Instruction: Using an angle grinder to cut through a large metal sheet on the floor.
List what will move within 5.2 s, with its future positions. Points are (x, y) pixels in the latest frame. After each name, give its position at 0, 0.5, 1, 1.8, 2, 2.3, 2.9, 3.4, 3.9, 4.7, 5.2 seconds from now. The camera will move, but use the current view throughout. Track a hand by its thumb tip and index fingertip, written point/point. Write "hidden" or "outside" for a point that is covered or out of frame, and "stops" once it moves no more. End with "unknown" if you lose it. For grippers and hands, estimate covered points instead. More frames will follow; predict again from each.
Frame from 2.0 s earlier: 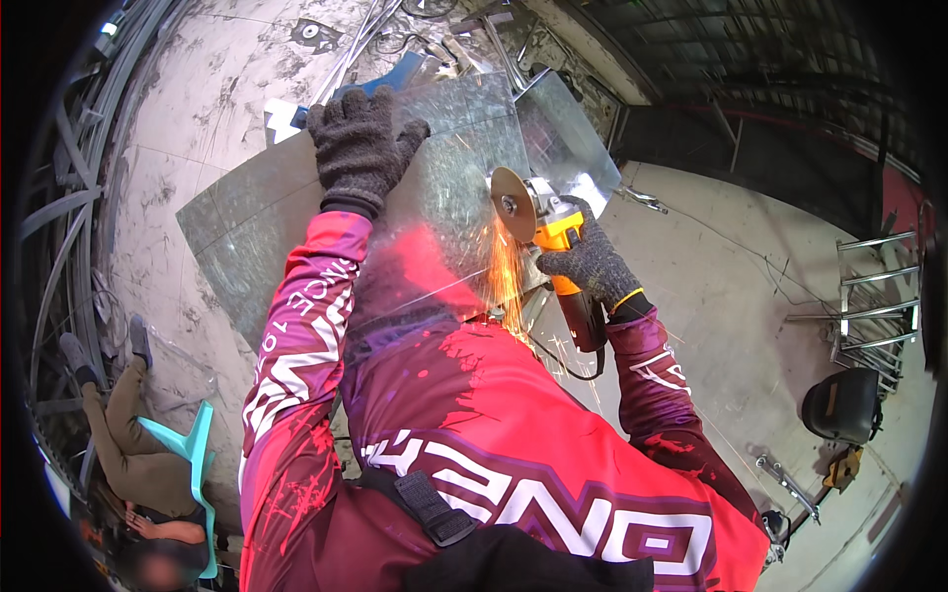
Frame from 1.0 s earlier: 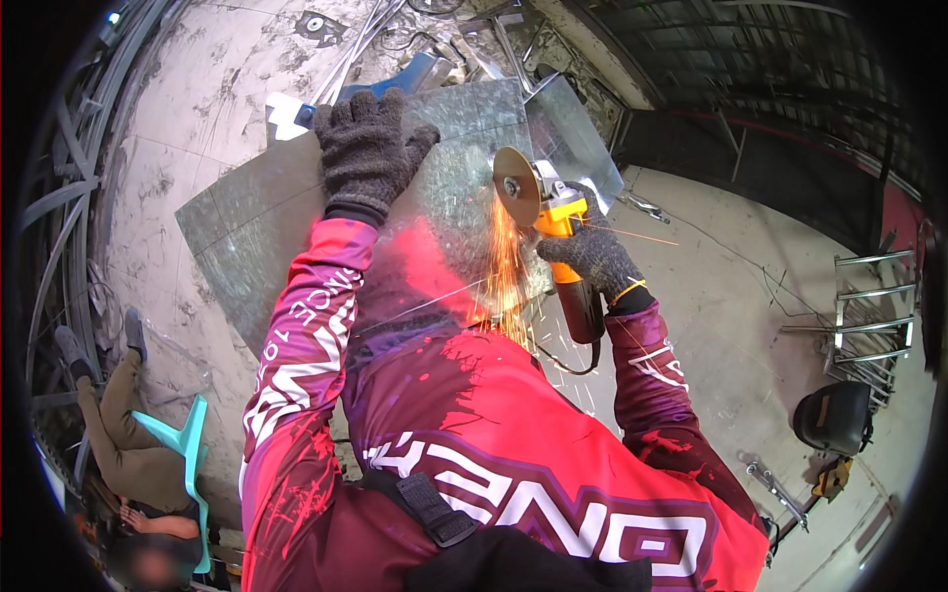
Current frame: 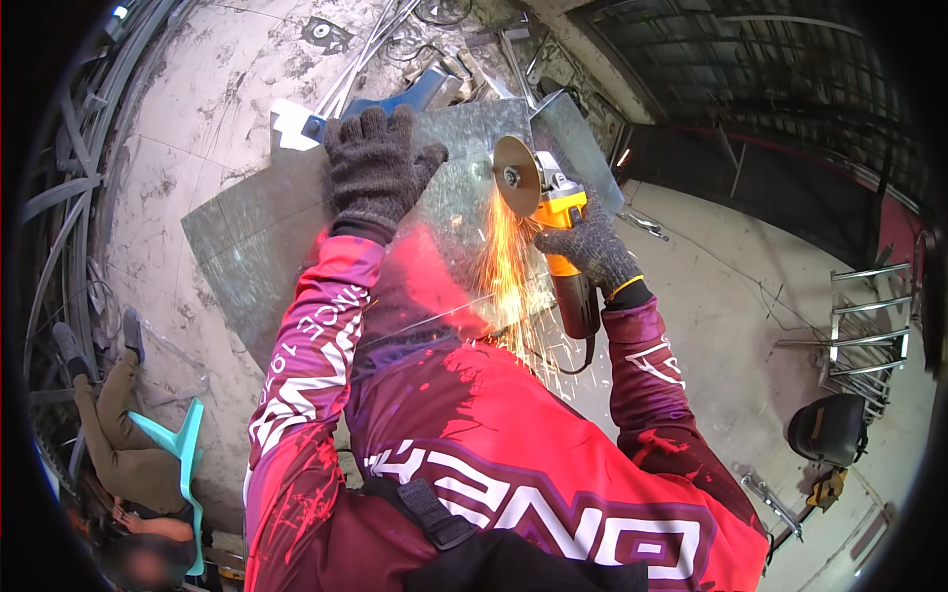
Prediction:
yellow angle grinder: (558, 223) (558, 209) (558, 198) (558, 178) (555, 173) (553, 164) (556, 161) (552, 160) (550, 160) (552, 184) (554, 203)
right hand: (536, 241)/(552, 191) (532, 222)/(548, 181) (530, 207)/(548, 169) (531, 192)/(547, 147) (528, 184)/(542, 143) (527, 177)/(542, 131) (528, 169)/(550, 124) (524, 172)/(547, 128) (527, 177)/(545, 130) (527, 201)/(550, 155) (527, 216)/(548, 171)

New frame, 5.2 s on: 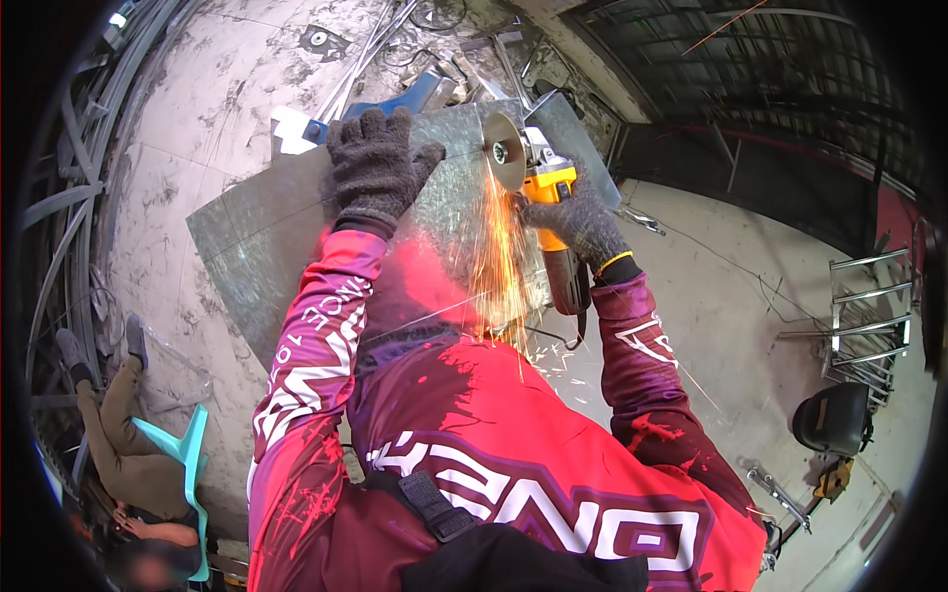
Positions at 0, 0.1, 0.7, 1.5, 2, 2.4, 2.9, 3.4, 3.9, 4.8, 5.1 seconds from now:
yellow angle grinder: (548, 198) (548, 202) (550, 232) (553, 257) (552, 275) (550, 288) (553, 306) (554, 324) (556, 342) (580, 331) (578, 322)
large galvanized metal sheet: (390, 229) (389, 229) (390, 224) (391, 222) (390, 219) (389, 217) (391, 216) (392, 216) (392, 215) (355, 200) (356, 196)
right hand: (522, 212)/(541, 167) (524, 217)/(542, 173) (527, 244)/(545, 196) (530, 271)/(554, 218) (531, 287)/(554, 234) (530, 303)/(551, 256) (533, 320)/(556, 267) (535, 341)/(559, 289) (542, 361)/(562, 309) (572, 332)/(581, 304) (569, 324)/(572, 301)

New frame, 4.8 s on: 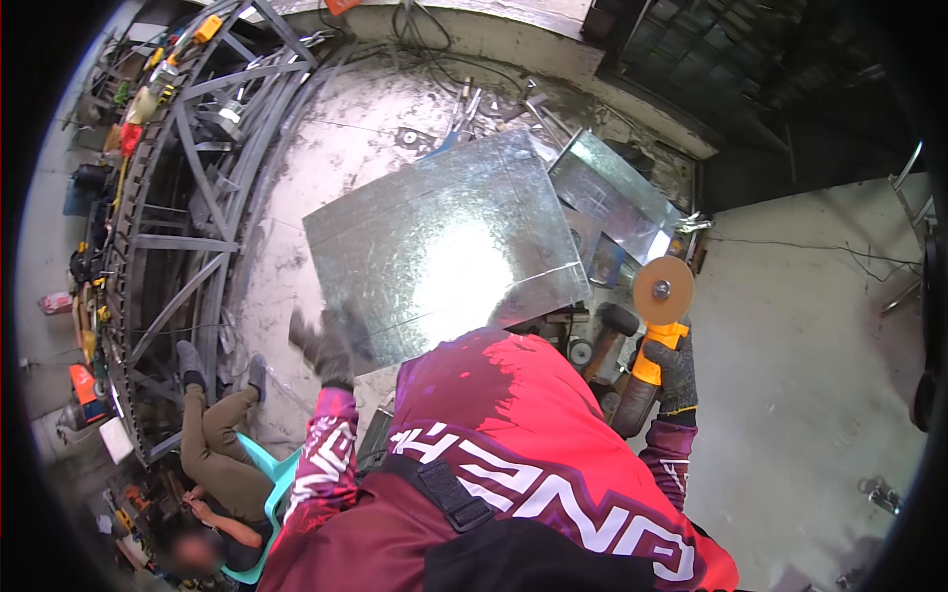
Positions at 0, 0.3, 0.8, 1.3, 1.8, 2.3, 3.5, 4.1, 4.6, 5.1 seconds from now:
yellow angle grinder: (658, 346) (654, 337) (667, 331) (655, 339) (649, 348) (636, 331) (648, 355) (637, 354) (616, 364) (612, 375)
large galvanized metal sheet: (444, 249) (449, 250) (450, 233) (446, 215) (469, 217) (465, 227) (469, 230) (470, 223) stops
left hand: (330, 308)/(309, 309) (400, 359)/(404, 357) (345, 275)/(358, 268) (353, 223)/(348, 229) (370, 198)/(372, 201) (399, 169)/(360, 138) (446, 152)/(419, 114) (494, 204)/(481, 156) (493, 206)/(488, 175) (495, 205)/(490, 183)
right hand: (647, 345)/(656, 319) (644, 339)/(646, 317) (658, 335)/(667, 302) (645, 347)/(657, 307) (634, 353)/(653, 309) (616, 341)/(644, 287) (629, 359)/(659, 309) (617, 360)/(644, 308) (596, 371)/(620, 326) (595, 385)/(614, 342)

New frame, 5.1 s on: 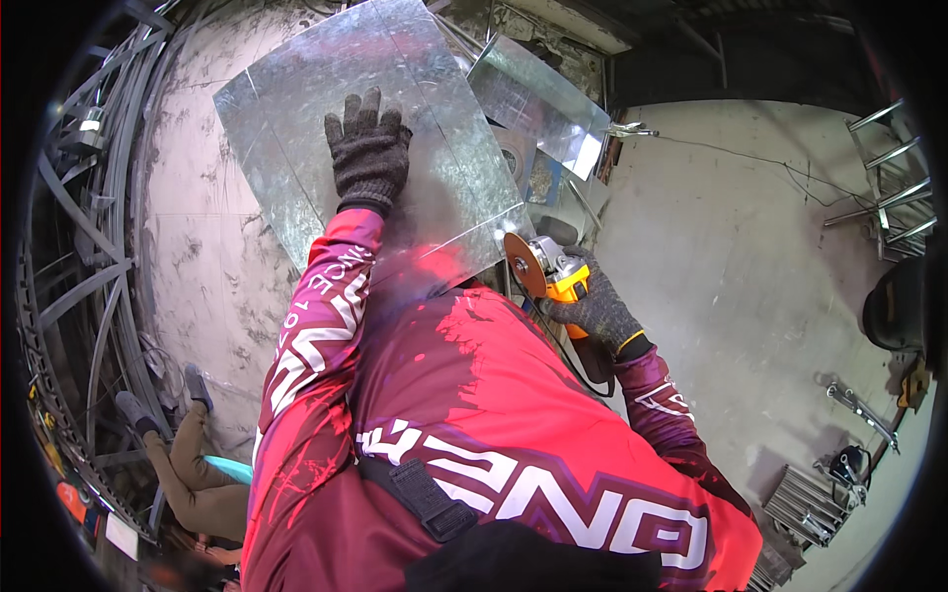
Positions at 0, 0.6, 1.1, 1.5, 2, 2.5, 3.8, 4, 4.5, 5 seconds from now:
yellow angle grinder: (566, 295) (563, 296) (562, 296) (561, 297) (561, 295) (561, 291) (557, 277) (556, 275) (565, 265) (565, 291)
right hand: (551, 308)/(560, 259) (547, 312)/(560, 257) (546, 313)/(560, 257) (543, 310)/(560, 256) (542, 309)/(560, 256) (542, 308)/(559, 258) (541, 294)/(554, 242) (541, 292)/(554, 239) (543, 279)/(557, 224) (548, 305)/(561, 253)

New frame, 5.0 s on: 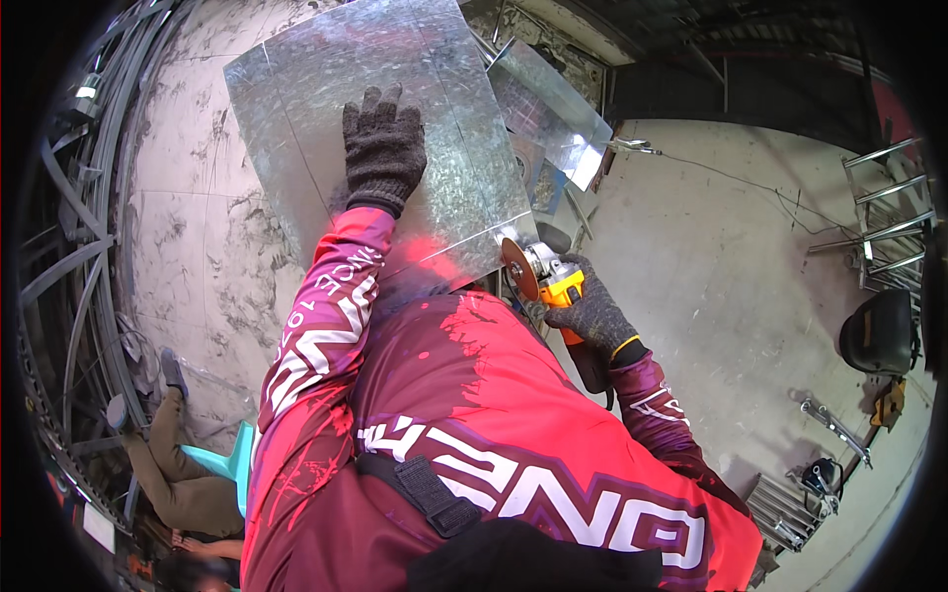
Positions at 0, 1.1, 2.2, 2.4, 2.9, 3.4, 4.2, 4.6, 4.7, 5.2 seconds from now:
yellow angle grinder: (561, 299) (556, 284) (555, 275) (553, 273) (551, 267) (551, 262) (551, 248) (548, 240) (549, 237) (545, 227)
right hand: (544, 312)/(559, 262) (541, 301)/(554, 247) (536, 290)/(550, 234) (533, 287)/(551, 233) (533, 282)/(548, 230) (529, 273)/(549, 221) (529, 263)/(548, 209) (530, 256)/(544, 196) (528, 251)/(544, 199) (522, 240)/(543, 190)

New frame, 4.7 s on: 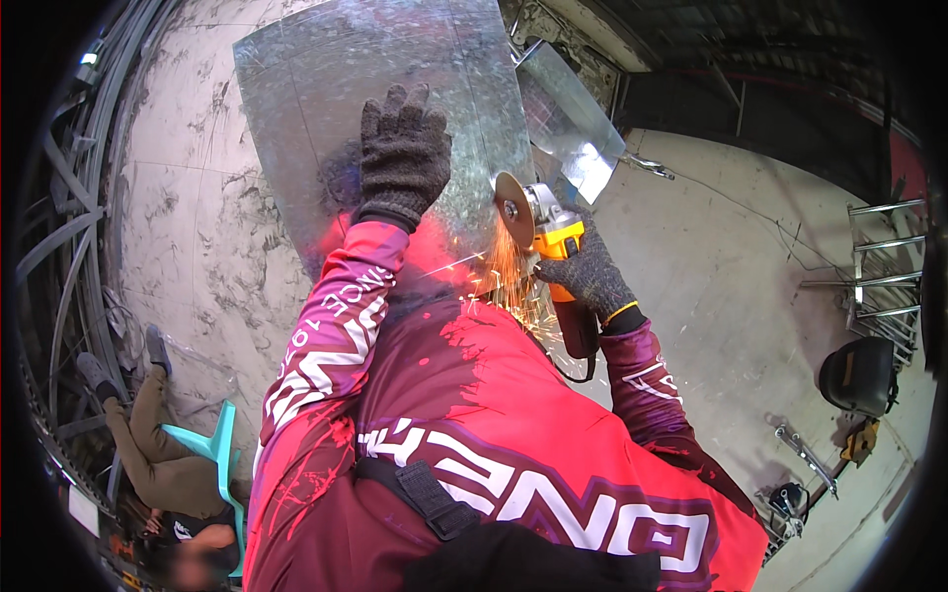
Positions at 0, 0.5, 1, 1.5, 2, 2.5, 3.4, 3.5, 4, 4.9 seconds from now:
yellow angle grinder: (557, 253) (554, 242) (557, 228) (582, 265) (560, 275) (552, 268) (551, 257) (550, 255) (549, 247) (552, 231)
large galvanized metal sheet: (396, 149) (395, 149) (393, 149) (403, 155) (403, 173) (405, 178) (408, 179) stops
left hand: (444, 136)/(439, 107) (444, 139)/(440, 107) (445, 141)/(439, 111) (395, 32)/outside (401, 45)/(370, 3) stops
right hand: (535, 265)/(555, 213) (530, 254)/(555, 203) (537, 240)/(561, 182) (561, 278)/(595, 219) (537, 286)/(566, 232) (533, 280)/(556, 225) (530, 267)/(552, 214) (530, 266)/(552, 212) (529, 260)/(546, 215) (531, 241)/(552, 191)

